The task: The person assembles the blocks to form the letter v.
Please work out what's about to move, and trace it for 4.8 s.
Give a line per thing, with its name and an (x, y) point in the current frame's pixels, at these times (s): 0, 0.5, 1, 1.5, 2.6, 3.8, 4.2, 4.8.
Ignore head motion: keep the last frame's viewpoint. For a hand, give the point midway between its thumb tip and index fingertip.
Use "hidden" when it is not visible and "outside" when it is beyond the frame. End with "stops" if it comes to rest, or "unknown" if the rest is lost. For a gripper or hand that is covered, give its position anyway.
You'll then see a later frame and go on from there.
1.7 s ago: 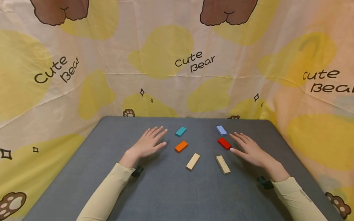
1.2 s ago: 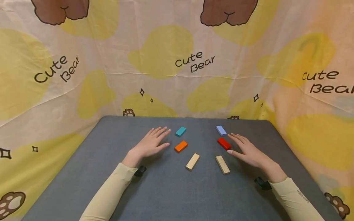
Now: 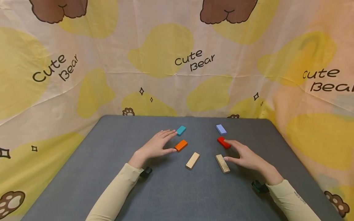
left hand: (174, 142) (177, 144) (180, 145) (182, 147) (185, 150) (188, 154) (189, 156) (191, 159)
right hand: (223, 150) (223, 154) (223, 156) (222, 159) (222, 161) stops

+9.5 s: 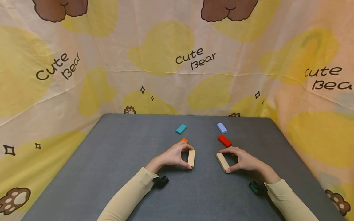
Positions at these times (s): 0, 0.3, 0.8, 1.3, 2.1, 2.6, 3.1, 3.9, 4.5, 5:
left hand: (190, 159) (191, 160) (191, 160) (191, 161) (192, 161) (193, 162) (194, 162) (194, 164) stops

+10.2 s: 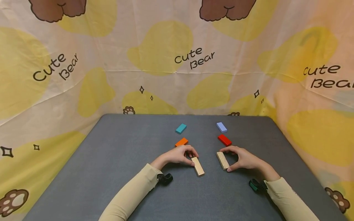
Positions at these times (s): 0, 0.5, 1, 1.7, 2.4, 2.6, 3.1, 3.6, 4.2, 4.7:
plain wooden block: (223, 160) (222, 160) (221, 158) (221, 157) (219, 158) (218, 158) (216, 159) (215, 161) (213, 162) (212, 163)
right hand: (221, 160) (220, 160) (220, 159) (220, 158) (218, 158) (217, 159) (216, 160) (214, 162) (212, 163) (211, 164)

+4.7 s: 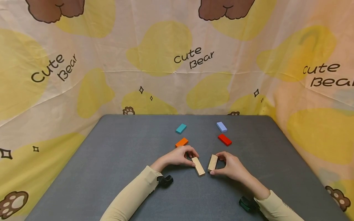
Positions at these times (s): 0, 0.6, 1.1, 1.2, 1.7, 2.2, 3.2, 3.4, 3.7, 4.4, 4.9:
right hand: (211, 164) (211, 166) (211, 168) (211, 168) (211, 168) (212, 166) (220, 151) (222, 148) (225, 144) (227, 141) (226, 140)

